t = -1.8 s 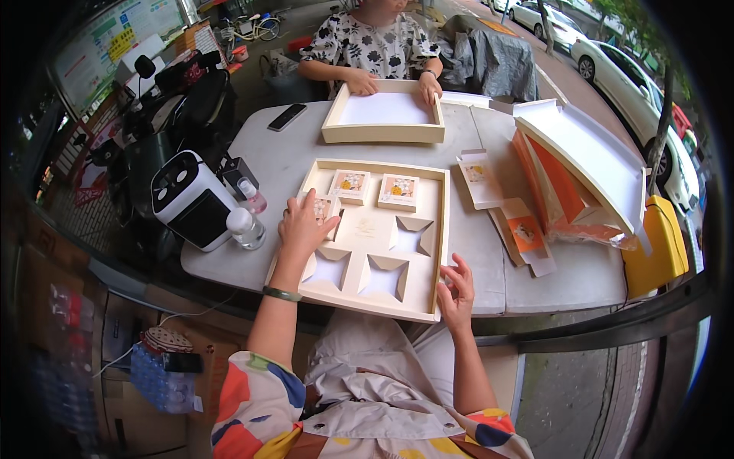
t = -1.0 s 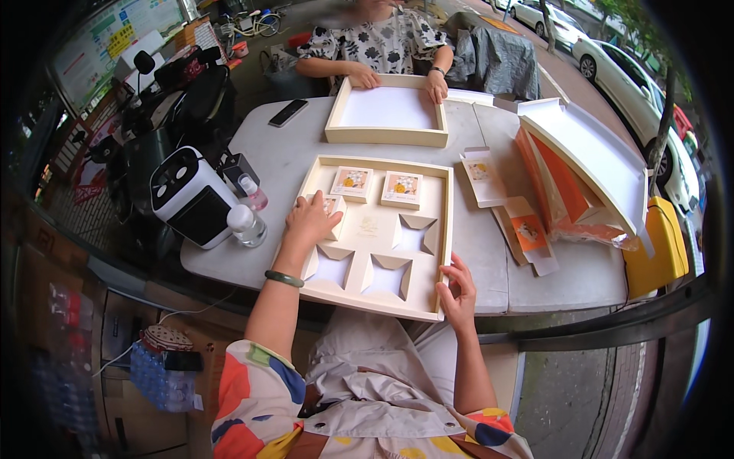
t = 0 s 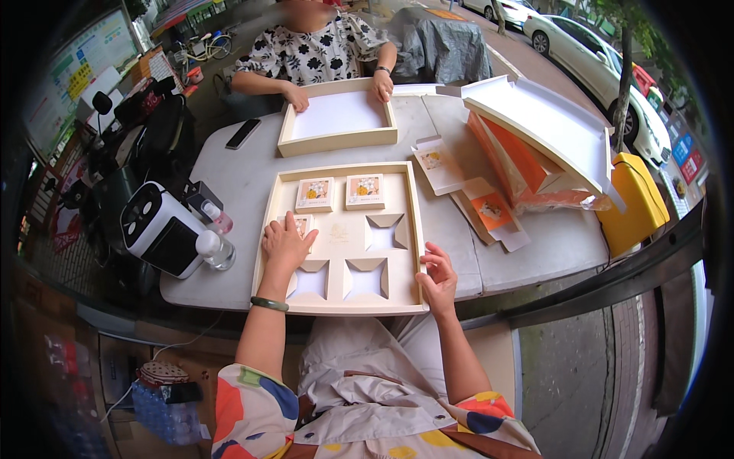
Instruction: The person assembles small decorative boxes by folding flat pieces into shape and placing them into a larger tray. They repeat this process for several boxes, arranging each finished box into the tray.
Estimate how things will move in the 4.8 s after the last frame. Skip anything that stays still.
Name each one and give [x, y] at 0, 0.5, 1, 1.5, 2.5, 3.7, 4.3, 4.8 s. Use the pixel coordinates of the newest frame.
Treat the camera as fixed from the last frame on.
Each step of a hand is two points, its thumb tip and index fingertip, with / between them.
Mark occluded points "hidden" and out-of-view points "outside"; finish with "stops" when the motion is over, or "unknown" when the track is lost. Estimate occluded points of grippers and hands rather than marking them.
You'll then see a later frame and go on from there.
orange and cream folding carton: [492, 212] [492, 212] [496, 209] [512, 207] [387, 299] [380, 291] [374, 310] [370, 324]
left hand: [316, 234]/[286, 214] [328, 293]/[309, 257] [332, 291]/[315, 267] [333, 292]/[317, 272] [369, 299]/[377, 291] [369, 301]/[370, 281] [360, 309]/[366, 291] [363, 302]/[364, 290]
right hand: [418, 275]/[420, 259] [455, 260]/[459, 250] [495, 246]/[500, 232] [521, 245]/[531, 232] [412, 292]/[408, 285] [390, 302]/[426, 253] [398, 312]/[389, 305] [397, 308]/[393, 314]

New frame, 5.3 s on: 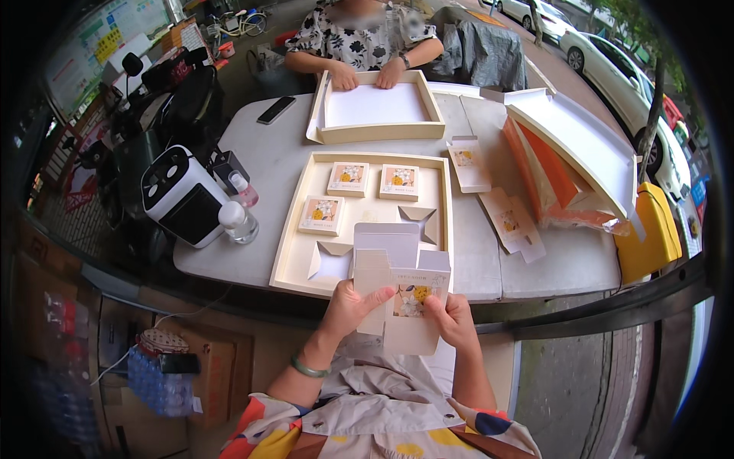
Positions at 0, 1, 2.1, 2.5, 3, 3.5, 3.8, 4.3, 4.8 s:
orange and cream folding carton: [401, 294] [400, 297] [414, 314] [411, 324] [410, 321] [401, 318] [399, 306] [389, 296] [390, 297]
left hand: [392, 294]/[393, 281] [397, 300]/[372, 251] [400, 329]/[391, 272] [400, 335]/[394, 304] [398, 331]/[394, 285] [385, 322]/[381, 284] [377, 296]/[381, 266] [359, 269]/[372, 248] [361, 270]/[369, 245]
right hand: [429, 295]/[422, 306] [410, 310]/[429, 262] [427, 316]/[441, 271] [423, 323]/[435, 309] [423, 321]/[430, 287] [416, 315]/[421, 292] [423, 300]/[420, 281] [417, 291]/[417, 271] [421, 290]/[422, 275]

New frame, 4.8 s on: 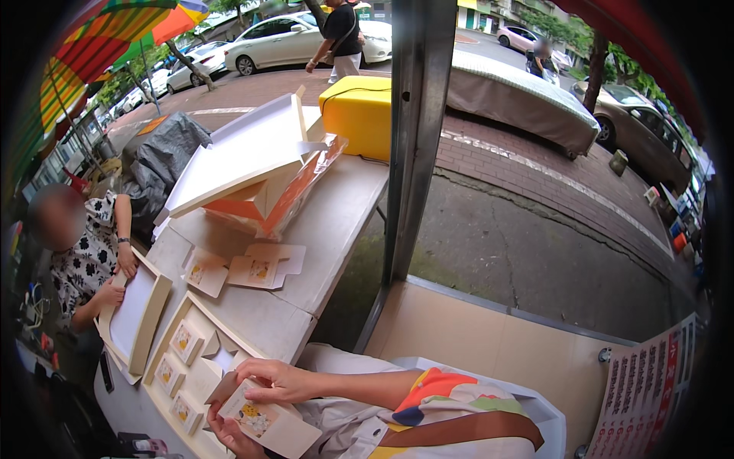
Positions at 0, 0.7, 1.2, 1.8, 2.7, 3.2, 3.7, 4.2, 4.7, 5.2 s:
orange and cream folding carton: [252, 414] [258, 415] [260, 423] [262, 426] [261, 424] [262, 427] [253, 421] [260, 421] stops
left hand: [223, 421]/[213, 401] [226, 421]/[224, 402] [253, 425]/[226, 411] [259, 426]/[230, 414] [267, 424]/[233, 413] [258, 426]/[229, 412] [247, 427]/[216, 411] [227, 428]/[226, 409] [235, 422]/[234, 406] [235, 422]/[230, 406]
right hand: [248, 395]/[242, 385] [250, 399]/[242, 387] [260, 414]/[231, 393] [268, 420]/[240, 408] [269, 426]/[236, 405] [260, 416]/[242, 409] [253, 411]/[235, 402] [249, 412]/[238, 405] [256, 418]/[247, 404] [258, 419]/[238, 400]

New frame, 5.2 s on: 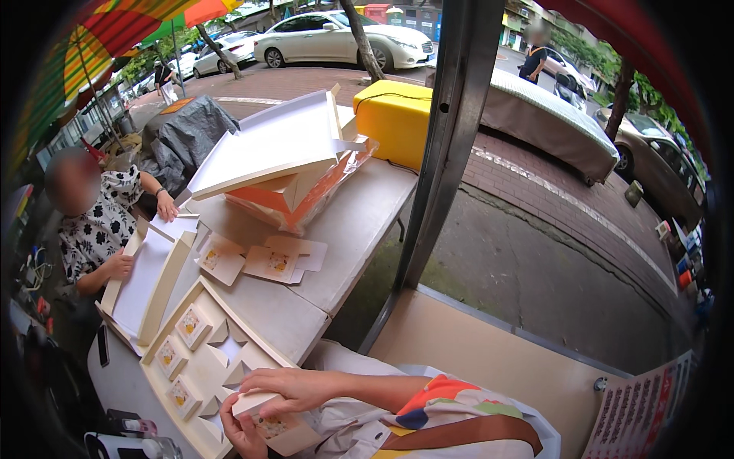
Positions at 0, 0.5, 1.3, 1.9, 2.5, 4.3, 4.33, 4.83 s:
orange and cream folding carton: [267, 419] [263, 421] [257, 421] [274, 427] [245, 397] [248, 405] stops
left hand: [238, 414]/[233, 397] [232, 418]/[223, 396] [226, 421]/[221, 400] [259, 424]/[244, 406] [281, 413]/[220, 403] [280, 409]/[221, 397] [280, 408]/[221, 397] [277, 404]/[216, 399]
right hand: [265, 414]/[245, 392] [263, 415]/[247, 396] [264, 416]/[244, 396] [273, 426]/[265, 406] [251, 397]/[236, 367] [261, 392]/[245, 378] [261, 392]/[245, 378] [256, 405]/[231, 381]

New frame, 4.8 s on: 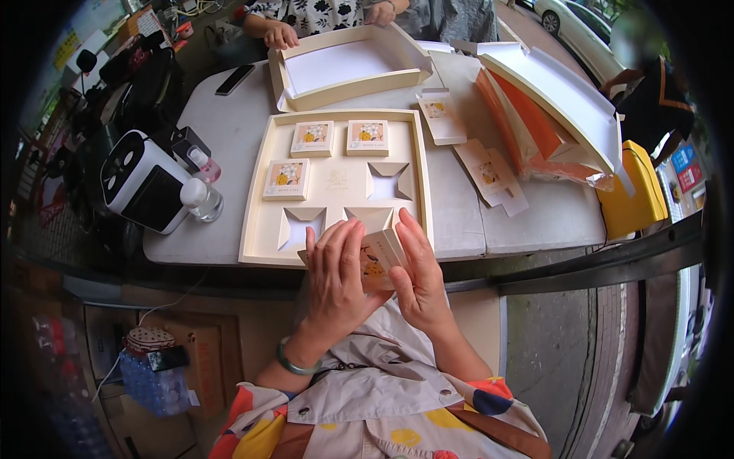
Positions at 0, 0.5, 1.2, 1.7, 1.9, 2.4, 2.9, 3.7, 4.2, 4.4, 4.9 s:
orange and cream folding carton: [373, 255] [367, 250] [437, 247] [388, 245] [395, 248] [392, 259] [390, 273] [388, 273] [384, 277] [384, 275] [379, 272]
left hand: [392, 279]/[360, 223] [384, 273]/[349, 222] [324, 251]/[303, 203] [388, 277]/[367, 221] [391, 266]/[358, 214] [380, 273]/[362, 221] [385, 284]/[371, 258] [377, 276]/[363, 240] [372, 272]/[361, 236] [368, 274]/[363, 234] [357, 263]/[358, 226]
right hand: [389, 266]/[396, 224] [373, 264]/[380, 227] [461, 229]/[440, 209] [434, 246]/[421, 221] [408, 266]/[436, 216] [405, 265]/[421, 221] [401, 274]/[417, 260] [404, 266]/[413, 244] [405, 266]/[406, 243] [402, 266]/[406, 244] [387, 285]/[394, 256]

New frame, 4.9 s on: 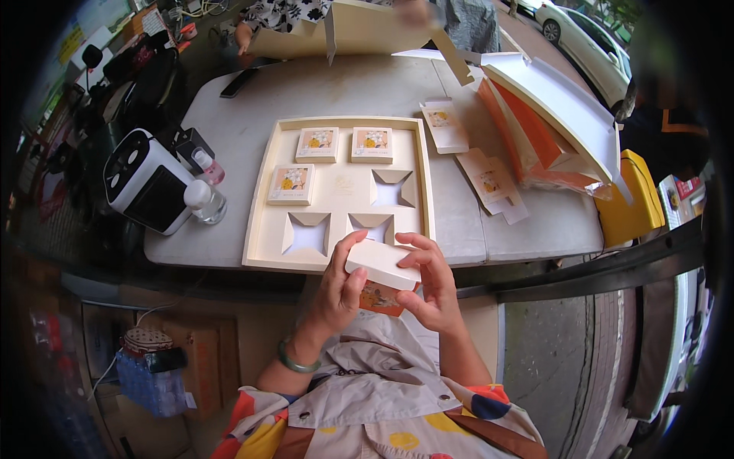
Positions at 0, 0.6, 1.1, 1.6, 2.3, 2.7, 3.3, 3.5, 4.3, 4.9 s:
orange and cream folding carton: [382, 278] [385, 282] [381, 282] [380, 271] [378, 260] [375, 259] [372, 254] [379, 257] [368, 279] [370, 281]
left hand: [360, 269]/[360, 233] [376, 278]/[368, 240] [378, 280]/[367, 240] [398, 289]/[384, 238] [380, 282]/[368, 234] [383, 281]/[364, 232] [385, 278]/[354, 230] [388, 293]/[351, 230] [349, 261]/[352, 244] [354, 264]/[352, 236]
right hand: [390, 291]/[397, 262] [384, 284]/[380, 251] [384, 274]/[380, 246] [390, 258]/[393, 232] [389, 263]/[398, 250] [375, 266]/[379, 235] [370, 268]/[376, 233] [380, 265]/[387, 232] [372, 274]/[374, 251] [374, 269]/[375, 250]

